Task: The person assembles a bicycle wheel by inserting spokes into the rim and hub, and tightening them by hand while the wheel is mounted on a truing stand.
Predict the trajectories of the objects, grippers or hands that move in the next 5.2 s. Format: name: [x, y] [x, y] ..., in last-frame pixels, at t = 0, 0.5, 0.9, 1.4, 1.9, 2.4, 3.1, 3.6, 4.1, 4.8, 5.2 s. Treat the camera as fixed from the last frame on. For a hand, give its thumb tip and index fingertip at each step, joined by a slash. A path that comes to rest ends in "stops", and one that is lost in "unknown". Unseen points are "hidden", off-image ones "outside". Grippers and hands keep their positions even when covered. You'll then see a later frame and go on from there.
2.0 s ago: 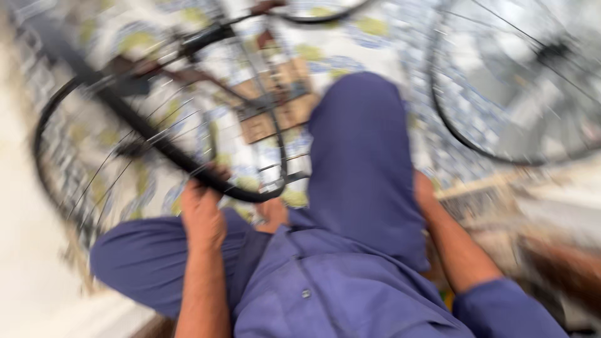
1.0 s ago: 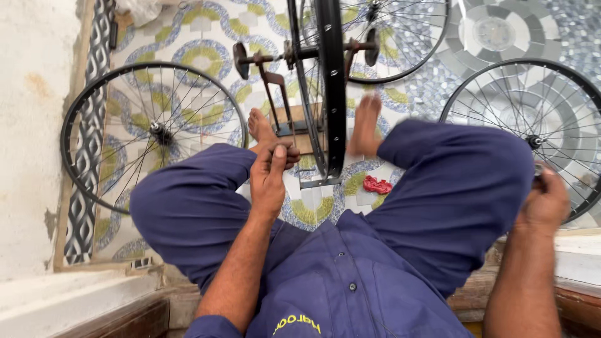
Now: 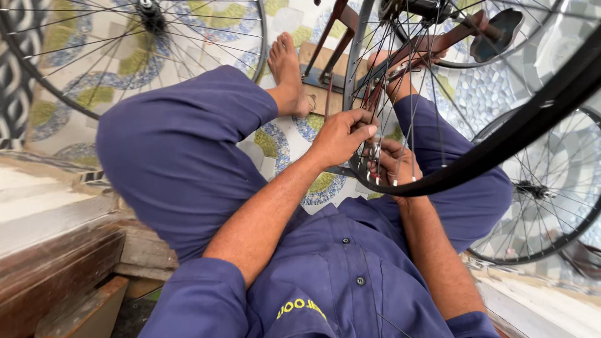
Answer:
black spoked bicycle wheel: [441, 47] [427, 56] [426, 63] [426, 62] [422, 65] [426, 61] [445, 29] [455, 29] [459, 31] [453, 36] [439, 46]
round silver spoke key: [374, 150] [383, 155] [378, 156] [375, 154] [371, 155] [364, 157] [375, 160] [384, 163] [385, 161] [382, 159] [385, 154]
left hand: [374, 127]/[374, 122] [378, 132]/[378, 130] [378, 131]/[376, 127] [377, 130]/[376, 125] [377, 130]/[375, 126] [375, 131]/[373, 129] [375, 166]/[384, 163] [385, 166]/[394, 157] [380, 166]/[392, 157] [392, 174]/[394, 159] [370, 124]/[364, 115]
right hand: [376, 150]/[372, 142] [379, 156]/[378, 141] [379, 153]/[379, 144] [379, 152]/[378, 147] [374, 151]/[374, 143] [371, 161]/[374, 148] [376, 189]/[377, 180] [386, 187]/[392, 177] [391, 183]/[397, 173] [403, 173]/[401, 156] [390, 155]/[387, 139]

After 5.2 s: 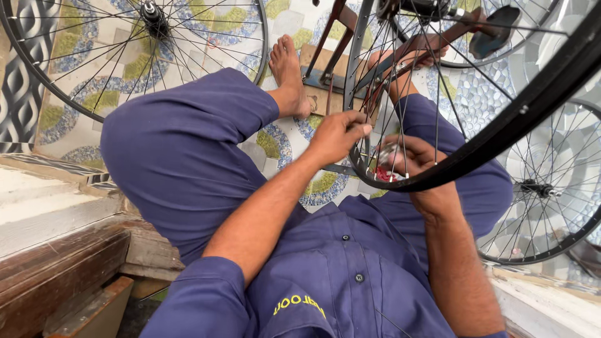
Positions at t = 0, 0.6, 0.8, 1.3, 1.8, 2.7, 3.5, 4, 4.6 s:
black spoked bicycle wheel: [441, 47] [447, 60] [444, 60] [441, 29] [446, 27] [441, 53] [444, 46] [449, 38] [443, 38]
round silver spoke key: [386, 157] [364, 156] [369, 158] [370, 164] [375, 162] [366, 156] [370, 172] [376, 174] [383, 173]
left hand: [371, 126]/[365, 117] [373, 134]/[369, 130] [372, 142]/[370, 137] [376, 163]/[373, 160] [387, 173]/[372, 146] [366, 137]/[363, 131] [374, 165]/[371, 160] [382, 173]/[382, 159] [374, 173]/[394, 162]
right hand: [391, 157]/[388, 142] [369, 162]/[372, 147] [371, 163]/[370, 155] [375, 188]/[379, 182] [378, 186]/[383, 176] [373, 161]/[373, 145] [373, 193]/[380, 186] [381, 196]/[385, 187] [386, 194]/[398, 184]

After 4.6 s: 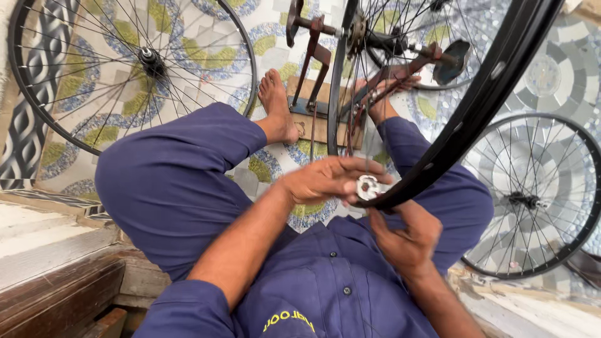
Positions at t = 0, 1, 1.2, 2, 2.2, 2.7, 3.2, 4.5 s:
black spoked bicycle wheel: [408, 61] [412, 74] [417, 68] [410, 63] [409, 67] [403, 66] [410, 72] [393, 59]
round silver spoke key: [367, 187] [352, 174] [352, 171] [358, 183] [351, 174] [347, 174] [344, 165] [340, 178]
left hand: [358, 187]/[377, 175] [354, 182]/[363, 169] [363, 176]/[348, 166] [357, 184]/[365, 179] [358, 176]/[346, 165] [357, 174]/[339, 156] [353, 180]/[351, 170] [345, 187]/[334, 176]
right hand: [373, 207]/[383, 196] [368, 204]/[378, 192] [357, 198]/[361, 192] [368, 207]/[371, 197] [352, 203]/[355, 195] [353, 203]/[355, 196] [361, 204]/[365, 195] [355, 187]/[348, 178]

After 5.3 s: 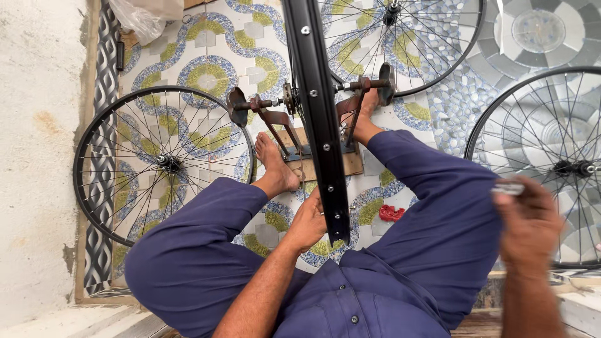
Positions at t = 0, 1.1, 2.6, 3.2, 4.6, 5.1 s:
black spoked bicycle wheel: [317, 99] [301, 101] [316, 106] stops
round silver spoke key: [508, 188] hidden [363, 230] stops
blue cone wrench: hidden [416, 230] [240, 206] [278, 118] [277, 116] [281, 120]
blue cone wrench: hidden [421, 232] [425, 210] [392, 210] [376, 128] [369, 103]
left hand: [343, 217]/[341, 185] [309, 207]/[304, 187] [237, 245]/[232, 225] [277, 138]/[274, 135] [282, 127]/[275, 98] [286, 126]/[279, 98]
right hand: [501, 197]/[516, 185] [407, 237]/[410, 233] [410, 232]/[408, 218] [387, 229]/[387, 217] [354, 122]/[360, 121] [341, 107]/[351, 100]

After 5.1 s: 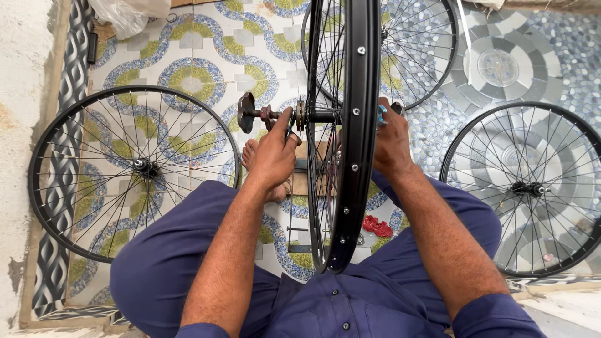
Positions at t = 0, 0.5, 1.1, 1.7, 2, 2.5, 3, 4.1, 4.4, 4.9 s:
black spoked bicycle wheel: [336, 118] [336, 118] [336, 118] [336, 118] [336, 118] [336, 118] [336, 118] [310, 120] [312, 118] [316, 132]
blue cone wrench: [289, 130] [288, 129] [288, 128] hidden hidden hidden [266, 157] [453, 195] [396, 124] [387, 123]
blue cone wrench: [381, 115] hidden hidden [348, 127] [351, 125] [352, 137] [380, 167] [457, 196] [407, 113] [399, 113]
left hand: [295, 135]/[288, 107] [294, 135]/[287, 108] [293, 139]/[286, 114] [288, 138]/[283, 111] [289, 141]/[282, 111] [290, 147]/[280, 114] [254, 168]/[242, 142] [323, 259]/[309, 256] [325, 257]/[310, 252] [318, 242]/[290, 195]
right hand: [353, 119]/[363, 113] [350, 157]/[348, 145] [347, 150]/[352, 156] [343, 141]/[341, 127] [347, 139]/[345, 131] [345, 130]/[342, 120] [366, 172]/[362, 159] [432, 185]/[434, 188] [382, 125]/[388, 125] [375, 127]/[382, 130]

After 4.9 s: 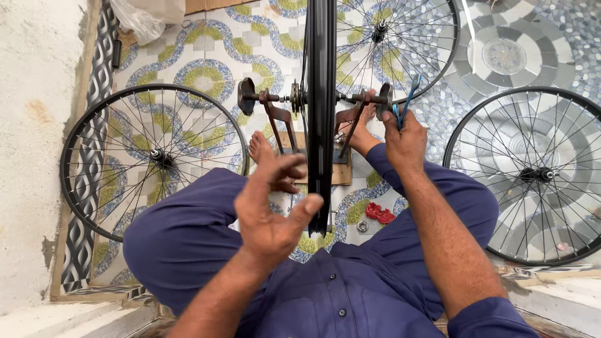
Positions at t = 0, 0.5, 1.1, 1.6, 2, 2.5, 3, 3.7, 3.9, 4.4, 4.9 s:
black spoked bicycle wheel: [320, 101] [316, 102] [327, 108] [326, 106] [321, 105] [316, 110] [337, 92] [329, 106] stops
blue cone wrench: [397, 109] [363, 99] [359, 95] [364, 104] [388, 214] [266, 134] [291, 111] stops
blue cone wrench: [408, 99] [367, 92] [365, 85] [370, 96] [398, 225] [398, 218] [378, 207] [360, 197] hidden hidden hidden
left hand: [318, 196]/[295, 156] [289, 171]/[299, 128] [283, 213]/[296, 221] [295, 203]/[306, 199] [329, 250]/[316, 221] [269, 143]/[267, 147] [293, 121]/[290, 123] [291, 129]/[289, 112] [294, 130]/[291, 112] [290, 127]/[289, 121] [292, 131]/[289, 118]
right hand: [385, 113]/[392, 117] [344, 106]/[344, 101] [349, 98]/[348, 98] [349, 109]/[351, 101] [366, 230]/[353, 214] [383, 211]/[368, 207] [372, 227]/[372, 224] [373, 212]/[366, 212] [358, 162]/[358, 151] [349, 119]/[361, 130] [352, 126]/[362, 125]

